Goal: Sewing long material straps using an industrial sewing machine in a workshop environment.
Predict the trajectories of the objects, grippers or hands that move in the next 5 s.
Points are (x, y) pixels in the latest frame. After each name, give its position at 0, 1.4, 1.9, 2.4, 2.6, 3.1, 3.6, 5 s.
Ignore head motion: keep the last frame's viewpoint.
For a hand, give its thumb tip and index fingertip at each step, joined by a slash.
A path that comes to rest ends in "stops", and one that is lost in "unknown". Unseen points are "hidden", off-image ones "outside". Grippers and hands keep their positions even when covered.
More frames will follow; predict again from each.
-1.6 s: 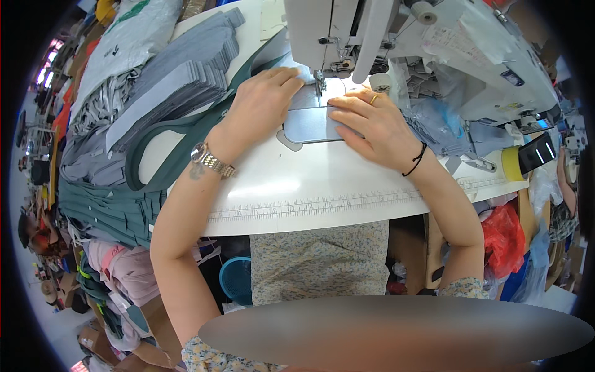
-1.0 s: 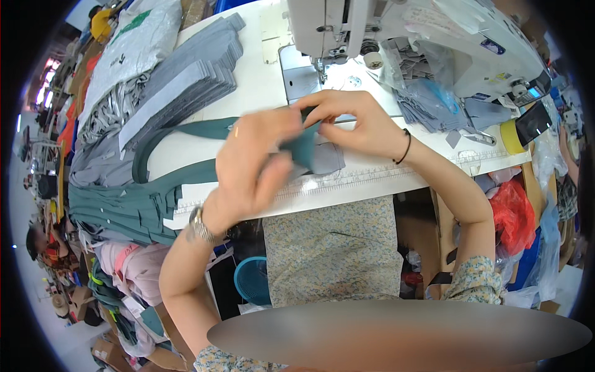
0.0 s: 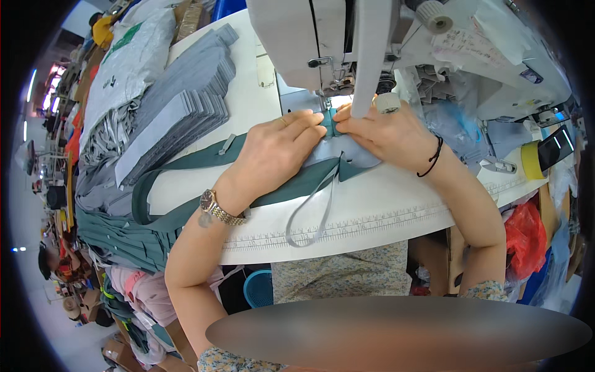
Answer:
green zipper loop with gray fabric panel: (228, 160) (225, 137) (227, 143) (224, 142) (225, 143) (222, 142) (219, 142) (324, 227)
left hand: (313, 138)/(317, 130) (318, 150)/(318, 129) (301, 151)/(320, 135) (297, 140)/(314, 123) (301, 142)/(318, 122) (295, 132)/(313, 113) (299, 115)/(309, 95) (299, 132)/(307, 129)
right hand: (356, 131)/(348, 129) (339, 151)/(337, 133) (351, 140)/(343, 131) (353, 129)/(346, 123) (354, 126)/(347, 122) (351, 120)/(343, 110) (353, 111)/(341, 96) (356, 292)/(348, 283)

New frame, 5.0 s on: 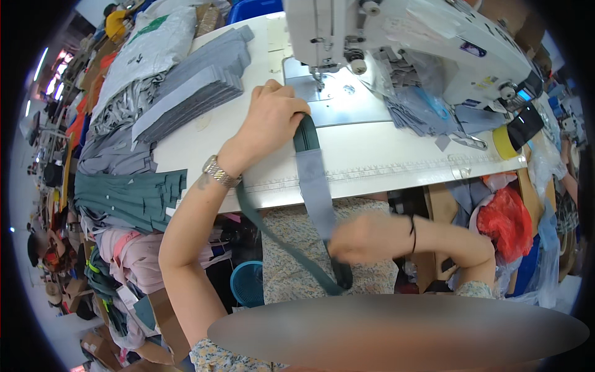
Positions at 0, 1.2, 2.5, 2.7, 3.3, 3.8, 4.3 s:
green zipper loop with gray fabric panel: (314, 191) (314, 157) (317, 158) (317, 163) (317, 158) (310, 154) (311, 155)
left hand: (297, 112)/(303, 110) (308, 110)/(307, 89) (309, 114)/(306, 90) (303, 114)/(307, 94) (299, 111)/(319, 99) (296, 109)/(312, 99) (296, 110)/(310, 99)
right hand: (345, 258)/(337, 249) (332, 135)/(324, 125) (329, 159)/(312, 145) (327, 151)/(306, 135) (330, 148)/(312, 131) (397, 92)/(395, 88) (413, 97)/(411, 93)

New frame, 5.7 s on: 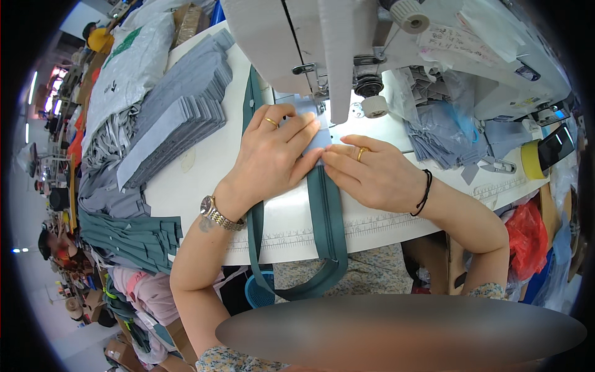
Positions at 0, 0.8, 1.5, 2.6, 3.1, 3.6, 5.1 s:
green zipper loop with gray fabric panel: (323, 191) (326, 174) (300, 185) (321, 195) (302, 229) (311, 185) (317, 179)
left hand: (313, 147)/(317, 124) (306, 123)/(309, 102) (307, 208)/(307, 182) (293, 225)/(294, 209) (301, 200)/(311, 157) (319, 183)/(312, 144) (316, 170)/(324, 135)
right hand: (344, 177)/(335, 168) (339, 155)/(328, 134) (332, 150)/(324, 123) (340, 242)/(345, 198) (324, 332)/(303, 331) (341, 156)/(338, 150) (349, 158)/(338, 144)

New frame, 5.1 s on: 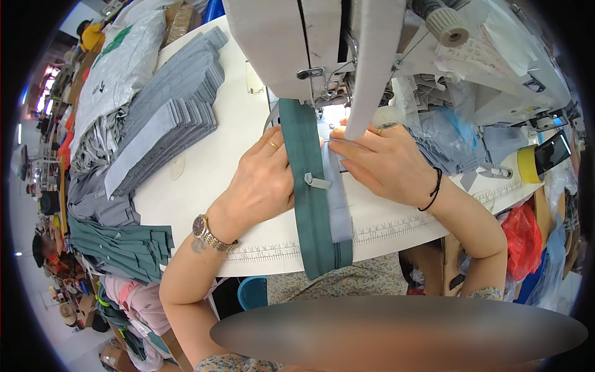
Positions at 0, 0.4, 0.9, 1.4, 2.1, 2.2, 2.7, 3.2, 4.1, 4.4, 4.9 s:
green zipper loop with gray fabric panel: (314, 186) (314, 186) (311, 183) (305, 183) (309, 187) (308, 186) (302, 170) (316, 130) hidden hidden hidden
left hand: (313, 176)/(322, 140) (318, 178)/(326, 136) (305, 155)/(314, 120) (315, 177)/(317, 150) (308, 157)/(311, 124) (307, 158)/(307, 125) (282, 125)/(284, 101) (298, 144)/(296, 107) (273, 146)/(279, 128) (266, 150)/(274, 133) (469, 179)/(482, 169)
right hand: (346, 164)/(336, 149) (350, 164)/(338, 147) (347, 159)/(329, 128) (346, 205)/(339, 198) (337, 182)/(326, 149) (336, 181)/(324, 147) (336, 179)/(317, 148) (344, 162)/(331, 147) (494, 161)/(496, 151) (481, 144)/(482, 137) (487, 150)/(491, 146)

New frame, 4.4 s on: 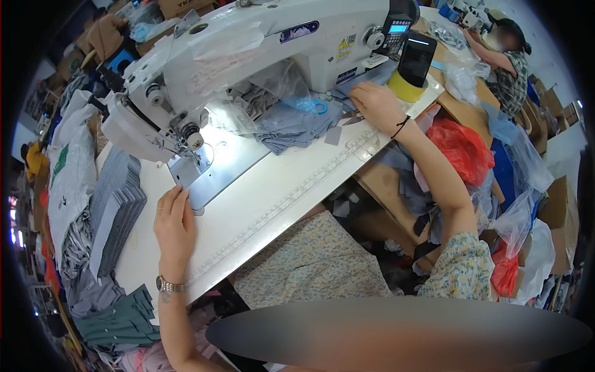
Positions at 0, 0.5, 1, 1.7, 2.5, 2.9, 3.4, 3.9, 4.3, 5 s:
long gray fabric strip: (367, 82) (361, 86) (320, 148) (161, 217) stops
small gray fabric piece: hidden hidden hidden hidden hidden hidden hidden hidden (286, 141) (213, 192)
small gray fabric piece: hidden hidden hidden hidden hidden hidden hidden hidden (297, 142) (287, 195)
left hand: (185, 204)/(185, 190) (333, 135)/(338, 120) (256, 211)/(266, 196) (218, 244)/(225, 221) (279, 143)/(285, 131) (272, 138)/(275, 126) (275, 149)/(273, 145) (272, 154)/(273, 143) (276, 146)/(276, 137) (202, 204)/(198, 199)
right hand: (353, 102)/(351, 96) (355, 103)/(356, 98) (366, 102)/(356, 91) (376, 82)/(370, 67) (304, 130)/(299, 114) (302, 133)/(294, 114) (307, 136)/(292, 130) (302, 145)/(289, 132) (302, 146)/(290, 132) (306, 192)/(291, 184)

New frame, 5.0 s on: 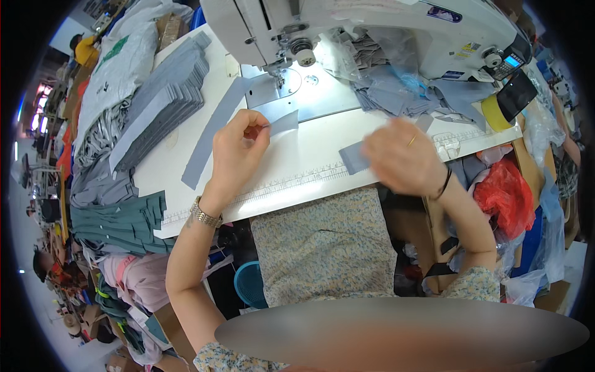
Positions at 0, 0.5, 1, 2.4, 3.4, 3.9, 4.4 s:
long gray fabric strip: (212, 128) (212, 128) (231, 122) (215, 120) (221, 118) (208, 125) (208, 125)
small gray fabric piece: (282, 122) (248, 134) (253, 115) (283, 102) (298, 112) (289, 102) (289, 110)
small gray fabric piece: (355, 157) (323, 105) (327, 102) hidden hidden hidden hidden
green zipper tape: hidden hidden hidden hidden (123, 226) (121, 230) (164, 211)
left hand: (264, 130)/(262, 123) (236, 143)/(237, 130) (234, 108)/(236, 100) (270, 118)/(277, 103) (283, 111)/(286, 97) (139, 229)/(127, 224) (276, 197)/(271, 183)
right hand: (375, 162)/(367, 148) (305, 142)/(301, 106) (272, 167)/(271, 124) (303, 129)/(293, 113) (321, 105)/(305, 96) (322, 99)/(307, 90) (319, 107)/(304, 97)

